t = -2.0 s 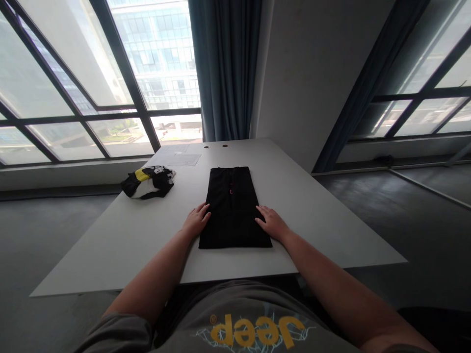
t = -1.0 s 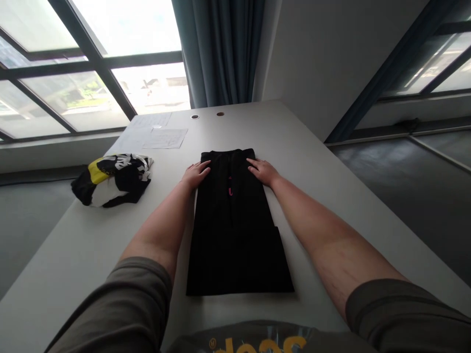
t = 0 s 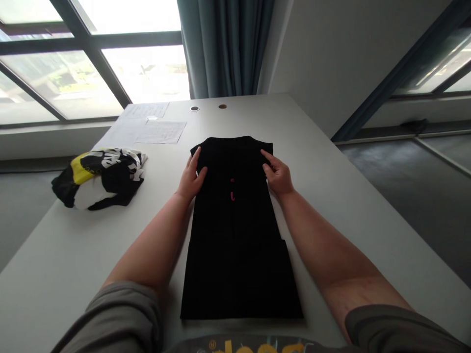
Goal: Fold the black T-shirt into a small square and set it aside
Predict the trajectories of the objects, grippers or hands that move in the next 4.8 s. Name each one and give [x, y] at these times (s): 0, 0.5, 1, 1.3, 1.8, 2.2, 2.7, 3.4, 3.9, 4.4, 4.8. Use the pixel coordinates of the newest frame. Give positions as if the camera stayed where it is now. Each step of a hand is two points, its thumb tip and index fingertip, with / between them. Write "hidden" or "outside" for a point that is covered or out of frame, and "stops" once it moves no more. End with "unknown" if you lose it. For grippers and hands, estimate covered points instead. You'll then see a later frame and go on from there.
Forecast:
black T-shirt: [236, 229] [237, 248] [236, 250] [236, 250] [237, 252] [238, 251] [237, 249] [237, 248] [235, 238] stops
left hand: [206, 167]/[200, 147] [198, 200]/[205, 182] [194, 210]/[204, 210] [198, 215]/[203, 214] [229, 194]/[230, 182] [221, 192]/[217, 178] [191, 180]/[197, 178] [193, 179]/[198, 178] [191, 174]/[195, 171] [208, 203]/[210, 187] [206, 210]/[208, 191]
right hand: [264, 166]/[261, 150] [267, 199]/[262, 181] [270, 207]/[264, 208] [275, 205]/[263, 206] [243, 197]/[240, 181] [245, 189]/[245, 176] [263, 181]/[261, 175] [265, 179]/[263, 177] [269, 170]/[263, 166] [247, 200]/[239, 185] [255, 206]/[248, 190]

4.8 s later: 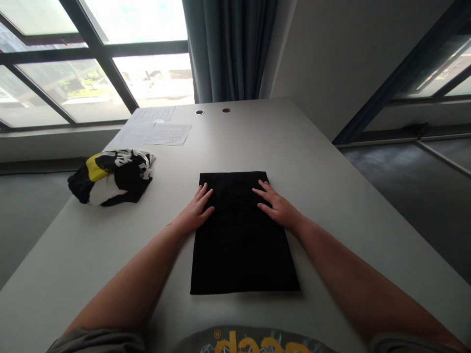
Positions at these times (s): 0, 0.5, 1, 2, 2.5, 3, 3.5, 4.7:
black T-shirt: [241, 233] [239, 235] [238, 234] [239, 234] [244, 264] [245, 249] [240, 219] [238, 220]
left hand: [212, 208]/[213, 190] [209, 247]/[218, 227] [199, 276]/[210, 250] [192, 275]/[207, 267] [179, 308]/[193, 307] [183, 229]/[190, 231] [204, 191]/[203, 195] [223, 203]/[221, 193]
right hand: [259, 204]/[252, 189] [272, 248]/[260, 232] [283, 286]/[267, 255] [294, 275]/[276, 267] [321, 292]/[307, 285] [304, 233]/[297, 235] [272, 197]/[274, 195] [251, 207]/[257, 193]

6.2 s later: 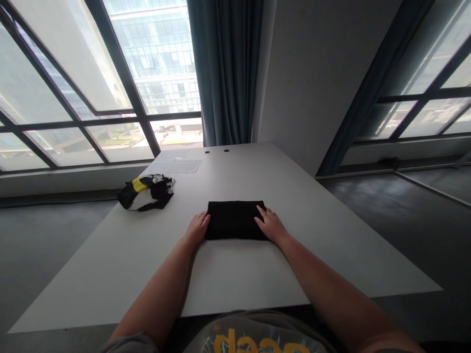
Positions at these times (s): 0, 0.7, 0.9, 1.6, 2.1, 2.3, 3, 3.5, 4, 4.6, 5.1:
left hand: [208, 215]/[211, 211] [207, 223]/[206, 214] [206, 223]/[207, 221] [208, 222]/[206, 228] [207, 237]/[208, 227] [207, 239]/[209, 226] [203, 240]/[206, 227] [206, 226]/[204, 229] [205, 226]/[204, 231] [206, 227]/[204, 225] [206, 227]/[205, 226]
right hand: [257, 218]/[259, 207] [268, 223]/[268, 214] [268, 222]/[269, 218] [268, 222]/[270, 220] [269, 234]/[270, 226] [270, 238]/[269, 227] [275, 240]/[270, 234] [271, 232]/[270, 233] [269, 228]/[271, 228] stops

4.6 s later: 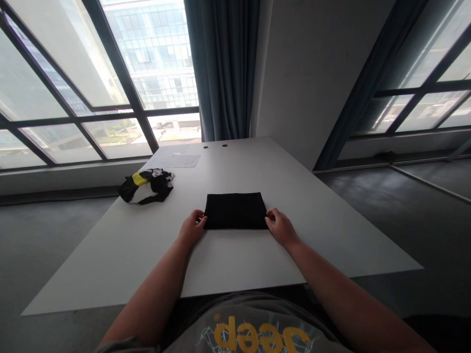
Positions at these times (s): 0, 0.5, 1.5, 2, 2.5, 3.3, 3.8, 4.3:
left hand: [205, 217]/[203, 216] [205, 218]/[204, 216] [205, 218]/[204, 217] [205, 218]/[204, 217] [205, 218]/[204, 217] [210, 221]/[212, 214] [207, 218]/[207, 209] [207, 219]/[207, 207]
right hand: [267, 218]/[267, 216] [267, 218]/[267, 216] [267, 218]/[267, 217] [267, 218]/[267, 217] [267, 218]/[267, 217] [265, 220]/[262, 216] [265, 219]/[261, 210] [264, 219]/[261, 209]

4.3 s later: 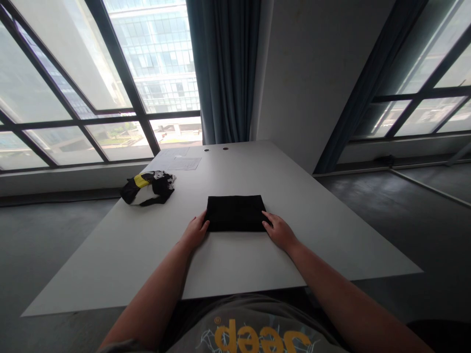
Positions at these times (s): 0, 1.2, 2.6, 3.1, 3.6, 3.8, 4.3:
black T-shirt: [235, 214] [237, 208] [267, 168] [276, 164] stops
left hand: [207, 221]/[208, 209] [211, 200]/[214, 195] [212, 208]/[214, 200] stops
right hand: [264, 222]/[261, 211] [257, 192]/[252, 190] [282, 167]/[286, 166] [291, 169]/[295, 166] [286, 174]/[292, 168] [271, 180]/[276, 173] [275, 176]/[276, 172]

